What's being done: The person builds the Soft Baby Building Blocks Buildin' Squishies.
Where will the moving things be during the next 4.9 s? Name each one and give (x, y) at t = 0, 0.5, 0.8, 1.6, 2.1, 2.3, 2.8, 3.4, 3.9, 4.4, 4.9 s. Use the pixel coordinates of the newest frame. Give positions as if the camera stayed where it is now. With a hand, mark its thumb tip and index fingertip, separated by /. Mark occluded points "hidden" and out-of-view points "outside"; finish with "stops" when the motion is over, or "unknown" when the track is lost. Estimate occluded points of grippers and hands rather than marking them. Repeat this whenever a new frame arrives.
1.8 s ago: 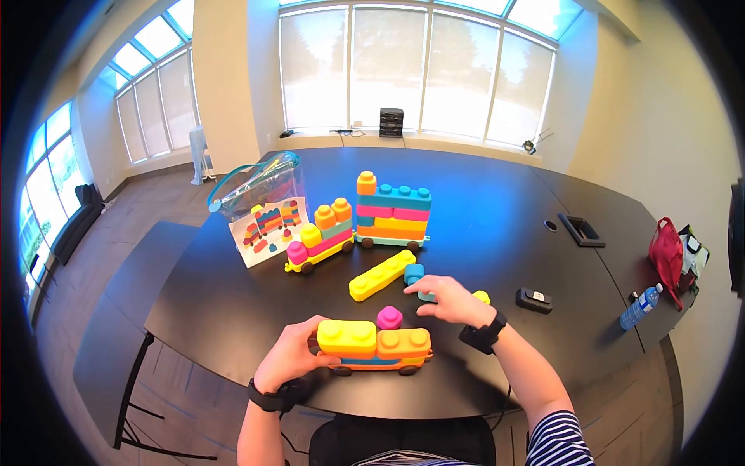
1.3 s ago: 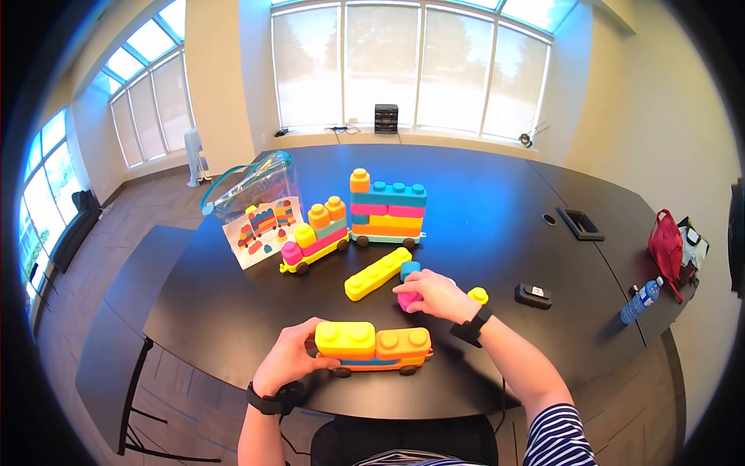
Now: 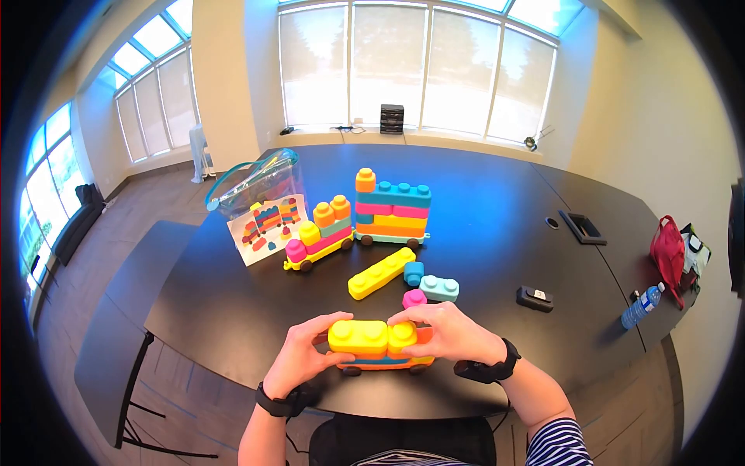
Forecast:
small teal block: (413, 274) (413, 274) (413, 274) (412, 272) (440, 299) (435, 329) (434, 333) (422, 337) (427, 336) (430, 334) (424, 350)
long yellow block: (381, 274) (381, 274) (381, 274) (381, 274) (381, 274) (381, 274) (381, 274) (381, 274) (377, 276) (375, 255) (378, 326)
left hand: (354, 358)/(351, 316) (353, 357)/(351, 315) (352, 357)/(350, 316) (353, 357)/(351, 315) (354, 357)/(352, 315) (354, 358)/(352, 316) (355, 357)/(352, 316) (344, 356)/(341, 316) (348, 355)/(347, 316) (349, 357)/(343, 307) (350, 356)/(339, 292)
right hand: (404, 349)/(392, 322) (404, 353)/(391, 323) (425, 322)/(412, 291) (402, 274)/(418, 257) (444, 315)/(434, 285) (439, 344)/(426, 315) (432, 350)/(424, 320) (428, 351)/(412, 319) (400, 275)/(380, 256) (396, 268)/(386, 239) (399, 339)/(387, 306)

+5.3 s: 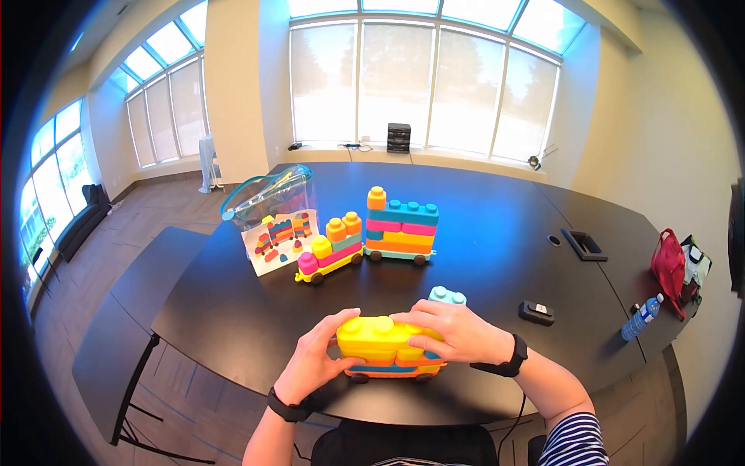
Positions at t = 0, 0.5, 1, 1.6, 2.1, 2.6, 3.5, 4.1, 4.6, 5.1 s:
orange toy wagon with stacked blocks: (392, 365) (391, 365) (382, 354) (398, 351) (399, 352) (394, 354) (395, 351) (396, 352) (397, 351) (430, 320)
small pink block: hidden hidden (424, 307) (460, 296) (460, 296) (460, 296) (453, 302) (450, 314) (450, 319) (478, 278)
small yellow block: (409, 353) (406, 353) (395, 352) (412, 348) (413, 350) (411, 350) (409, 350) (409, 350) (411, 350) (445, 316)
long yellow block: (390, 334) (389, 336) (382, 332) (401, 330) (400, 332) (390, 342) (396, 338) (396, 340) (398, 341) (430, 308)
light blue two-stud block: (447, 297) (447, 297) (462, 303) (472, 306) (429, 294) (402, 320) (399, 319) (401, 318) (403, 319) (440, 286)
left hand: (363, 361)/(358, 310) (357, 360)/(353, 313) (347, 356)/(342, 309) (365, 357)/(360, 308) (367, 356)/(361, 308) (366, 357)/(359, 307) (361, 356)/(355, 305) (362, 356)/(356, 305) (364, 354)/(359, 304) (396, 340)/(388, 269)
right hand: (410, 343)/(395, 318) (413, 333)/(392, 314) (423, 321)/(411, 301) (463, 314)/(464, 284) (433, 318)/(418, 264) (404, 334)/(380, 294) (449, 314)/(444, 293) (440, 330)/(437, 297) (435, 342)/(435, 304) (460, 316)/(453, 287)

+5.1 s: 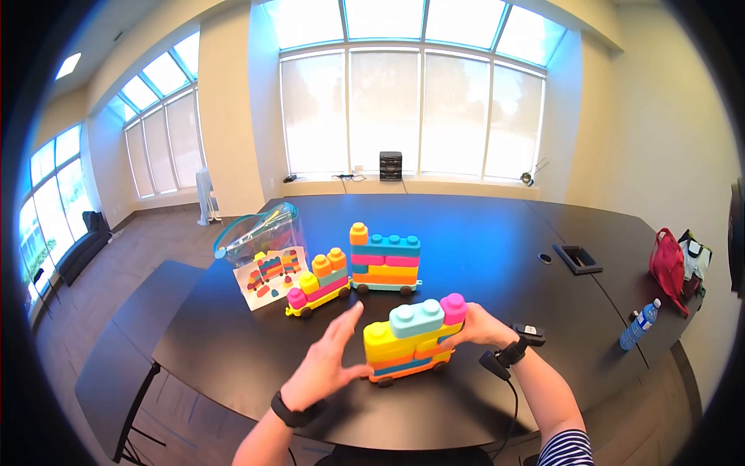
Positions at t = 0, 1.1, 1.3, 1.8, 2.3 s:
orange toy wagon with stacked blocks: (411, 349) (459, 279) (456, 277) stops
small pink block: (453, 309) (492, 255) (487, 252) stops
small yellow block: (426, 345) (467, 278) (463, 277) stops
long yellow block: (410, 339) (460, 266) (457, 265) stops
light blue two-stud block: (417, 318) (464, 250) (460, 249) stops
left hand: (373, 370)/(361, 305) (399, 262)/(395, 240) (398, 263)/(396, 239) (395, 266)/(396, 240) (401, 265)/(402, 235)
right hand: (441, 345)/(433, 317) (477, 284)/(483, 268) (472, 282)/(479, 266) stops

